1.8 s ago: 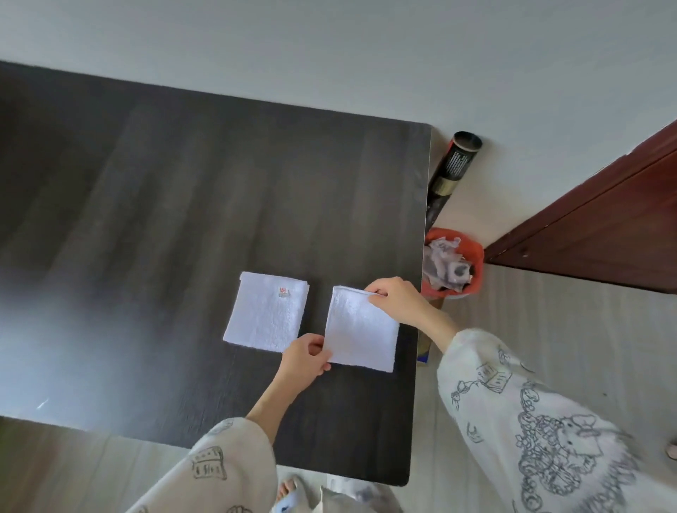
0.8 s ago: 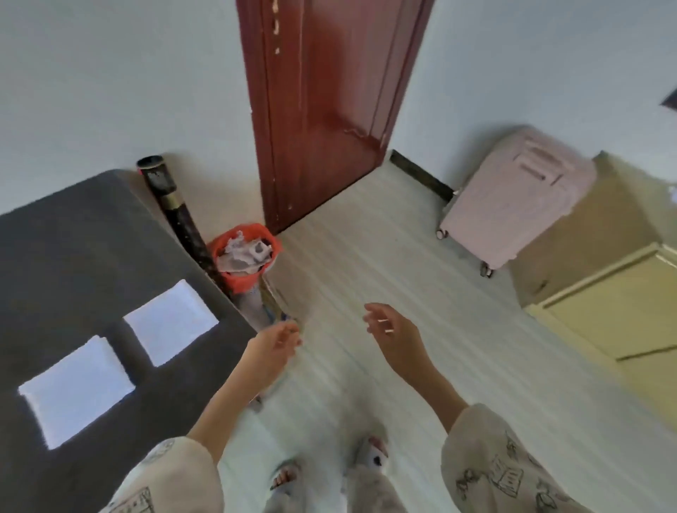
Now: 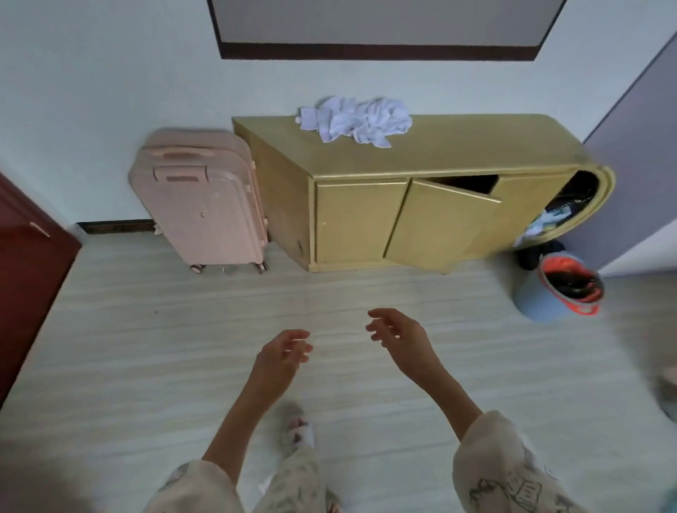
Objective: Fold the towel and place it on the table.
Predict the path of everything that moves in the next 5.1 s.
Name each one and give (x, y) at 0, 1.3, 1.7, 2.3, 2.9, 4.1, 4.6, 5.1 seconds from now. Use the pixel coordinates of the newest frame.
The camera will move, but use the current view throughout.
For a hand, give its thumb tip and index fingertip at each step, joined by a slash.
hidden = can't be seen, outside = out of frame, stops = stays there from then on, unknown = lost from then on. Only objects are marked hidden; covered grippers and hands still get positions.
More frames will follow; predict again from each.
small white towel: (369, 131) (369, 131) (369, 131) (378, 92) (425, 77) (455, 145) (451, 151) (451, 152)
left hand: (304, 343)/(311, 337) (363, 138)/(363, 142) (361, 142)/(366, 139) (377, 99)/(371, 104) (403, 49)/(399, 59) (427, 129)/(429, 132) (422, 134)/(419, 137) (424, 141)/(420, 148)
right hand: (374, 322)/(366, 314) (387, 134)/(383, 136) (384, 158)/(384, 150) (386, 74)/(384, 76) (460, 45)/(456, 48) (477, 130)/(476, 133) (474, 136)/(471, 138) (476, 136)/(476, 143)

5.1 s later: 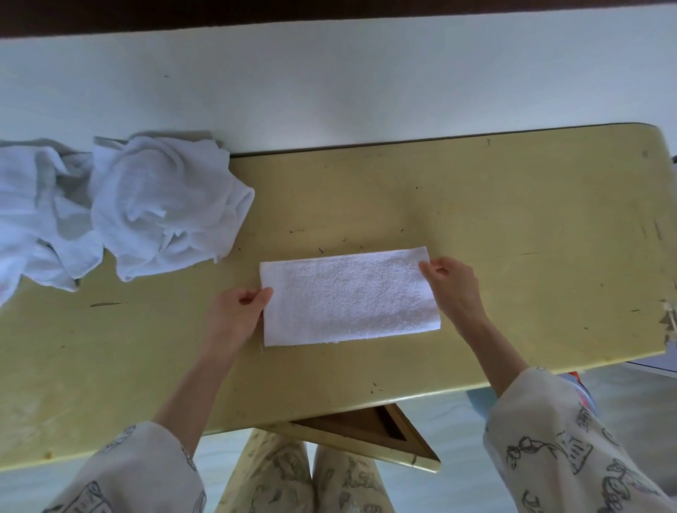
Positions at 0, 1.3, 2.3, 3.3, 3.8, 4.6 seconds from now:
small white towel: (350, 297) (348, 300) (341, 300) (348, 298) (391, 296) (387, 290)
left hand: (269, 287)/(267, 294) (319, 302)/(327, 289) (273, 281)/(268, 254) (281, 284)/(268, 286) (378, 264)/(370, 264) (412, 283)/(426, 279)
right hand: (422, 260)/(422, 265) (409, 268)/(416, 259) (376, 291)/(391, 256) (325, 301)/(333, 264) (441, 293)/(429, 286) (432, 302)/(427, 303)

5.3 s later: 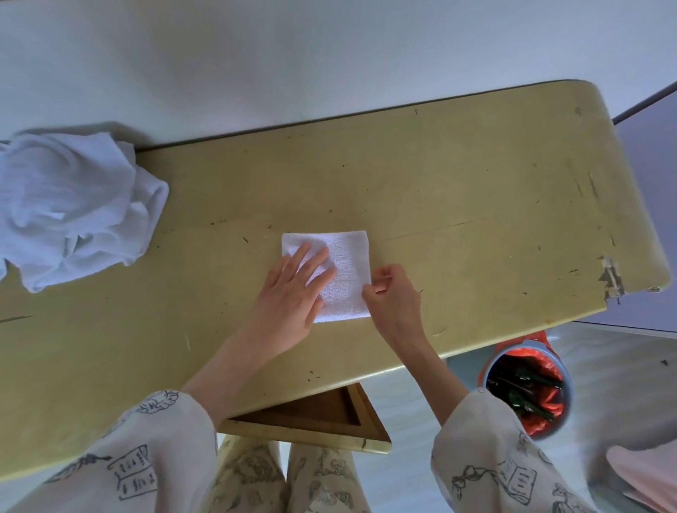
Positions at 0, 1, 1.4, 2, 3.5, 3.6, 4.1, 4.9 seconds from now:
small white towel: (330, 275) (320, 279) (325, 292) (326, 329) hidden hidden hidden hidden
left hand: (315, 299)/(329, 273) (309, 299)/(295, 250) (324, 266)/(297, 244) (313, 304)/(310, 298) unknown
right hand: (369, 284)/(371, 273) (345, 269)/(359, 240) (351, 268)/(365, 259) (338, 291)/(346, 268) unknown

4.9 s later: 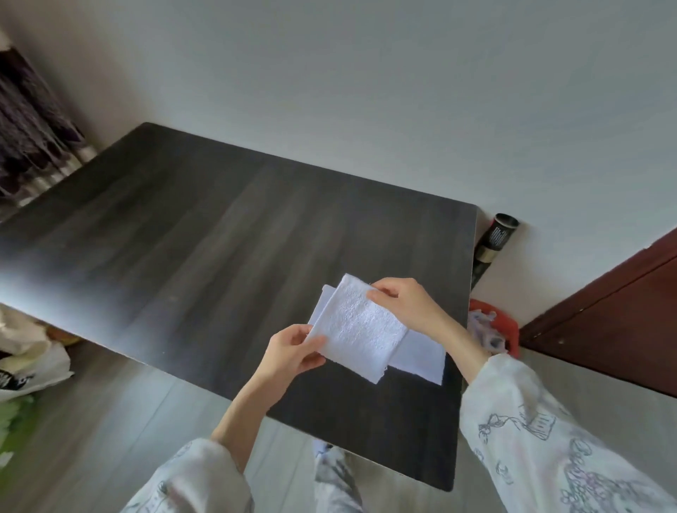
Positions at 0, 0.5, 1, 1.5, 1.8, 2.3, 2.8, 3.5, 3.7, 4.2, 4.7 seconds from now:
small white towel: (358, 328) (341, 304) (337, 310) (337, 313) (336, 312) (337, 303) hidden hidden hidden hidden hidden
left hand: (325, 336)/(324, 337) (313, 318)/(314, 315) (310, 324)/(309, 320) (310, 325)/(308, 322) (310, 328)/(301, 324) (331, 309)/(338, 306) outside unknown
right hand: (367, 290)/(365, 295) (347, 277)/(345, 283) (345, 286)/(344, 292) (345, 290)/(345, 294) (346, 288)/(347, 284) (401, 341)/(410, 330) outside unknown

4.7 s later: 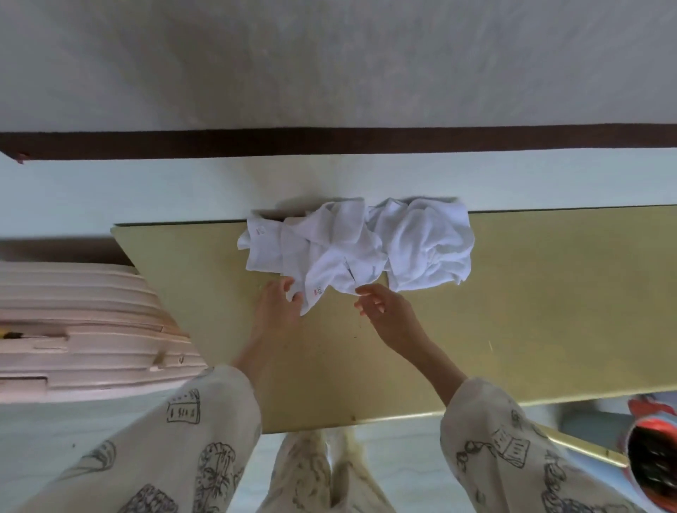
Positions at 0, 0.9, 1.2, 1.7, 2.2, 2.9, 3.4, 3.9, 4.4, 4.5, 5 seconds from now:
small white towel with red logo: (320, 259) (333, 223) (352, 235) (419, 290) (440, 319) (410, 359) (406, 354) stops
left hand: (300, 293)/(290, 280) (321, 144)/(326, 140) (311, 187)/(316, 183) (341, 263)/(341, 253) (344, 285)/(347, 281) (344, 338)/(348, 343) (346, 321)/(340, 321) (343, 319)/(341, 321) (331, 317)/(317, 318) (322, 328)/(314, 323) (391, 357)/(384, 326)
right hand: (363, 298)/(353, 292) (371, 187)/(368, 196) (448, 200)/(421, 193) (531, 269)/(516, 282) (564, 285)/(540, 289) (473, 341)/(468, 339) (459, 319)/(457, 320) (458, 316)/(456, 319) (462, 309)/(470, 308) (465, 314)/(472, 308) (427, 343)/(433, 317)

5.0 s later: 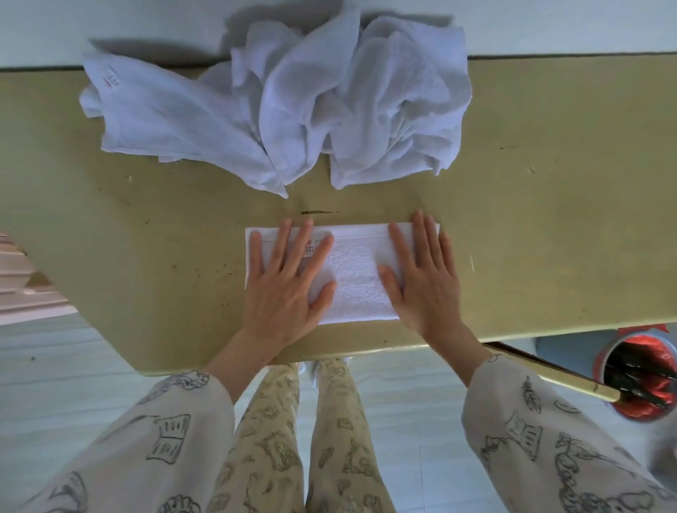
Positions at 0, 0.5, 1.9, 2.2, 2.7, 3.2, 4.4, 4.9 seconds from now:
small white towel with red logo: (347, 273) (345, 274) (388, 276) (390, 268) (388, 268) (390, 269) (382, 267) (382, 286)
left hand: (330, 281)/(324, 238) (235, 266)/(228, 255) (367, 240)/(362, 229) (413, 264)/(410, 250) (425, 269)/(431, 254) (372, 296)/(392, 271) (373, 300)/(359, 234) (378, 254)/(354, 226)
right hand: (383, 261)/(396, 224) (365, 271)/(376, 230) (455, 267)/(438, 266) (448, 283)/(434, 281) (443, 287)/(424, 281) (434, 277)/(427, 273) (397, 271)/(408, 238) (409, 262)/(424, 248)

